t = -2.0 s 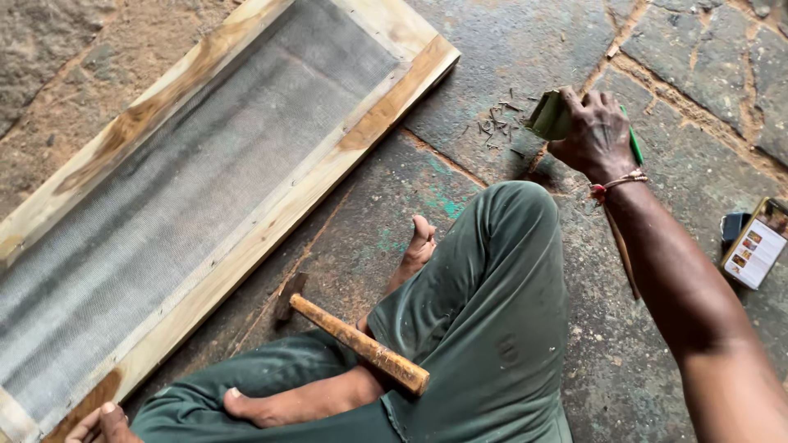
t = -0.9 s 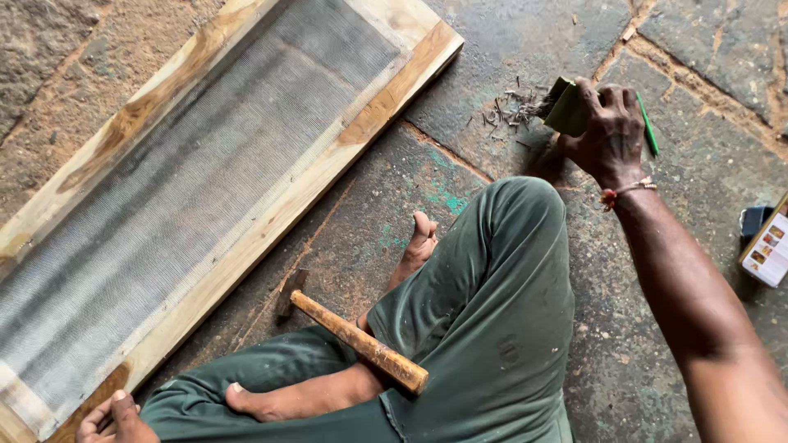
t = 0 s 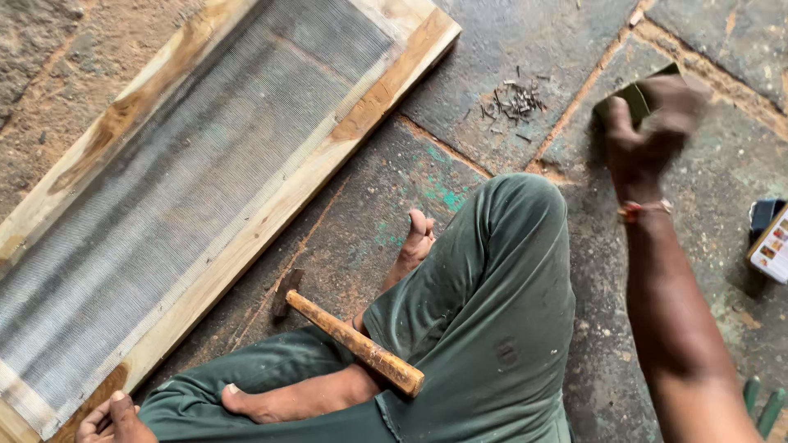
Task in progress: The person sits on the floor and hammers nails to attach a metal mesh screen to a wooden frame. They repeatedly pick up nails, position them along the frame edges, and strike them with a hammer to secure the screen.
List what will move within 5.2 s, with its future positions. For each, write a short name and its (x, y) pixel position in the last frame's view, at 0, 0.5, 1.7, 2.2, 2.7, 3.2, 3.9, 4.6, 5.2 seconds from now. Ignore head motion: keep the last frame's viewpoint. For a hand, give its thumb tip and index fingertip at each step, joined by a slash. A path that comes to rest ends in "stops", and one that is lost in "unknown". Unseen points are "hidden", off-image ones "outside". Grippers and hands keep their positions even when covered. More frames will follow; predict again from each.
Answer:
wooden-handled hammer: (343, 333) (343, 333) (385, 331) (399, 313) (384, 153) (380, 149) (376, 157) (381, 149) (394, 154)
left hand: (120, 390)/(114, 397) (127, 392)/(128, 402) (288, 178)/(292, 175) (320, 136)/(322, 145) (318, 140)/(317, 142) (322, 142)/(319, 143) (312, 155)/(295, 137) (313, 156)/(298, 137) (314, 156)/(302, 138)
right hand: (596, 107)/(644, 82) (548, 98)/(562, 96) (341, 342)/(344, 303) (356, 314)/(355, 292) (379, 182)/(371, 130) (373, 167)/(350, 135) (374, 164)/(351, 142) (378, 161)/(344, 132) (396, 172)/(373, 147)

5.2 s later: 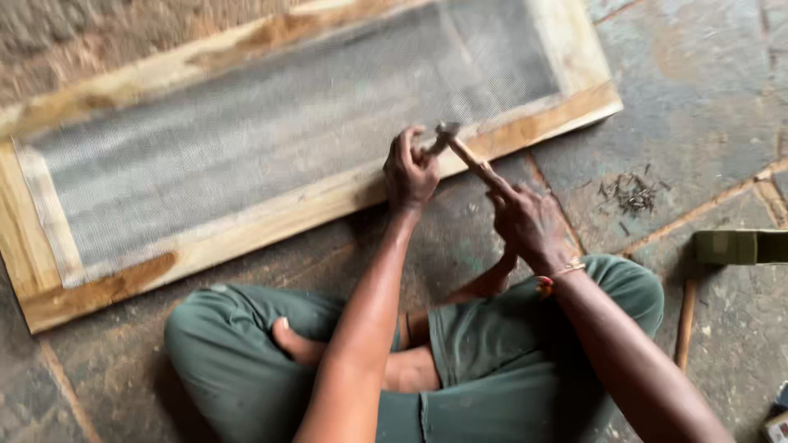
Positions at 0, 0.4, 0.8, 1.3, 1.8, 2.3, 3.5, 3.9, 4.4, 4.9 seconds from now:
wooden-handled hammer: (497, 185) (594, 169) (474, 151) (464, 141) (461, 135) (464, 134) (558, 148) (573, 150) stops
left hand: (422, 150)/(422, 130) (434, 145)/(434, 136) (611, 161)/(613, 156) (583, 185)/(584, 189) (582, 187)/(583, 188) (586, 208)/(584, 206) (584, 146)/(587, 137) (478, 108)/(476, 103) (488, 115)/(481, 118) (490, 116)/(487, 120)
right hand: (494, 201)/(487, 170) (584, 152)/(606, 144) (481, 170)/(482, 145) (464, 161)/(482, 133) (460, 159)/(478, 132) (465, 156)/(483, 133) (547, 148)/(571, 131) (563, 146)/(585, 135) (559, 149)/(581, 132) (562, 162)/(582, 129)

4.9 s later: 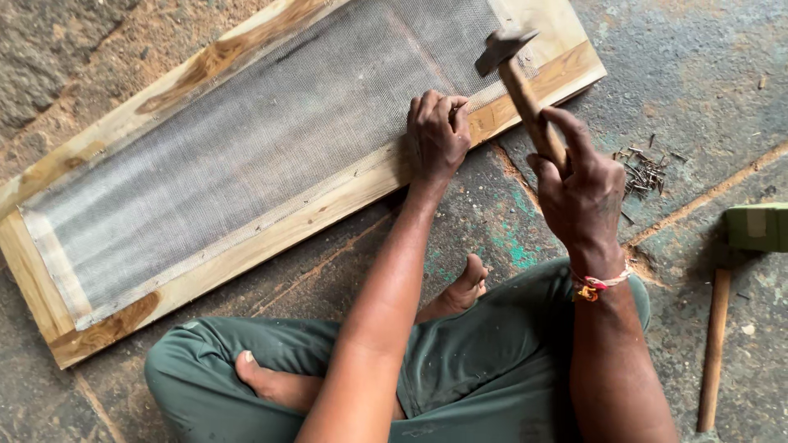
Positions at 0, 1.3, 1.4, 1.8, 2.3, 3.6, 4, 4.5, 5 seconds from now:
wooden-handled hammer: (544, 133) (529, 136) (520, 147) (531, 149) (542, 144) (562, 187) stops
wooden frame with mesh screen: (277, 148) (277, 148) (277, 148) (277, 148) (277, 148) (284, 141) (265, 134) (262, 136) (253, 166)
left hand: (461, 103)/(459, 109) (439, 109)/(440, 84) (438, 111)/(440, 84) (441, 114)/(442, 87) (440, 111)/(442, 86) (319, 211)/(326, 202) (298, 219)/(305, 213) (286, 206)/(297, 198) (317, 228)/(315, 222)
right hand: (536, 153)/(550, 113) (536, 159)/(532, 126) (537, 164)/(528, 130) (532, 160)/(521, 132) (545, 161)/(534, 130) (548, 51)/(589, 59) (542, 55)/(569, 79) (500, 73)/(543, 90) unknown

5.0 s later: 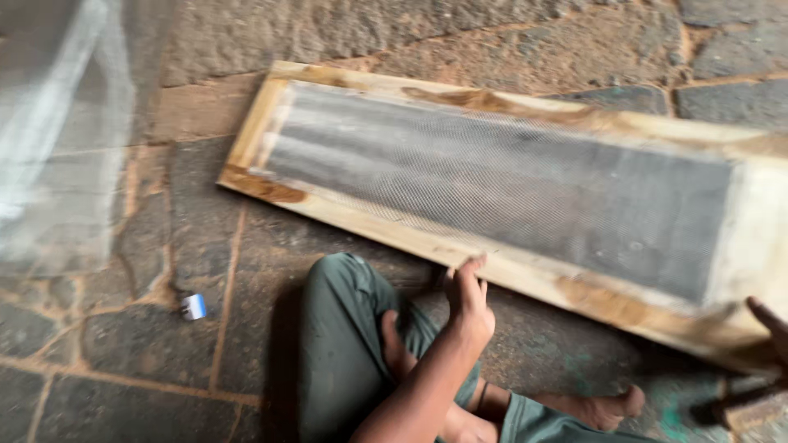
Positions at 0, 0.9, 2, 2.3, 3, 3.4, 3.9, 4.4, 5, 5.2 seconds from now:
wooden frame with mesh screen: (486, 188) (456, 184) (662, 197) (752, 338) (600, 231) (493, 152) (487, 150) (493, 149) (536, 193) (564, 188)
left hand: (482, 262)/(472, 255) (516, 319)/(515, 302) (531, 302)/(546, 312) (587, 344)/(560, 375) (396, 337)/(425, 309) (362, 295)/(375, 278) (368, 302)/(379, 290) (368, 301)/(376, 291) (300, 245)/(319, 242) (306, 201)/(313, 203)

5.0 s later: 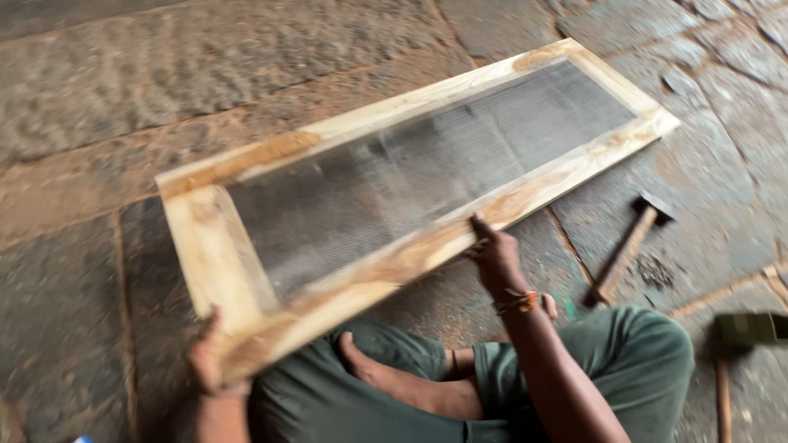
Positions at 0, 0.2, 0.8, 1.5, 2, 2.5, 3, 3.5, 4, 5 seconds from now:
wooden frame with mesh screen: (425, 185) (441, 177) (382, 201) (319, 213) (319, 213) (322, 206) (361, 206) stops
left hand: (214, 313)/(233, 304) (204, 265)/(211, 266) (112, 273)/(115, 274) (400, 256)/(384, 231) (427, 279)/(417, 253) (449, 274)/(438, 225) (450, 293)/(439, 243) (436, 286)/(426, 247) (435, 277)/(427, 244) (475, 267)/(474, 269)
right hand: (480, 214)/(469, 215) (457, 227)/(445, 232) (484, 233)/(479, 237) (461, 235)/(457, 230) (480, 215)/(476, 203) (534, 208)/(546, 219) (669, 256)/(670, 254) (672, 272)/(667, 267) (679, 263)/(681, 263) (506, 286)/(511, 269)

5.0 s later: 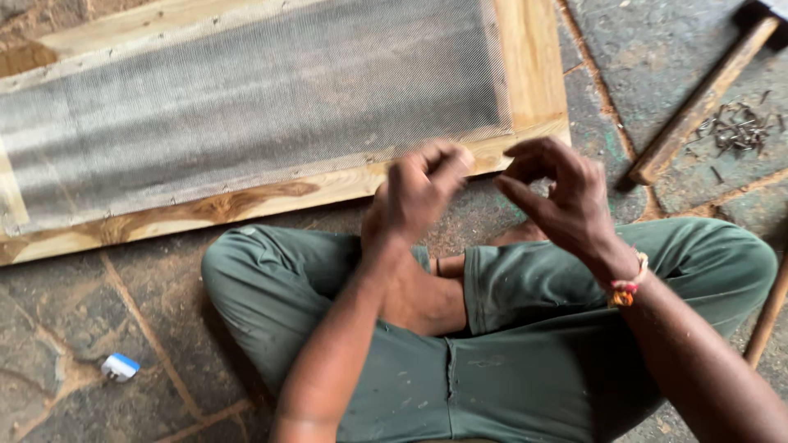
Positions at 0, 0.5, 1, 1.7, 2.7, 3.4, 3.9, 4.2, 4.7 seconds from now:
wooden-handled hammer: (712, 92) (712, 92) (712, 92) (712, 92) (712, 92) (712, 92) (686, 157) (515, 174) (504, 181)
left hand: (464, 160)/(465, 160) (419, 128)/(416, 135) (410, 138)/(405, 146) (410, 141)/(408, 146) (404, 143)/(406, 153) (414, 151)/(411, 149) (417, 149)/(413, 149) stops
right hand: (505, 183)/(514, 159) (457, 162)/(461, 153) (455, 164)/(435, 151) (443, 163)/(440, 154) (442, 164)/(442, 156) (586, 58)/(601, 43) (638, 86)/(657, 61) (514, 206)/(522, 168) (498, 215)/(491, 180)

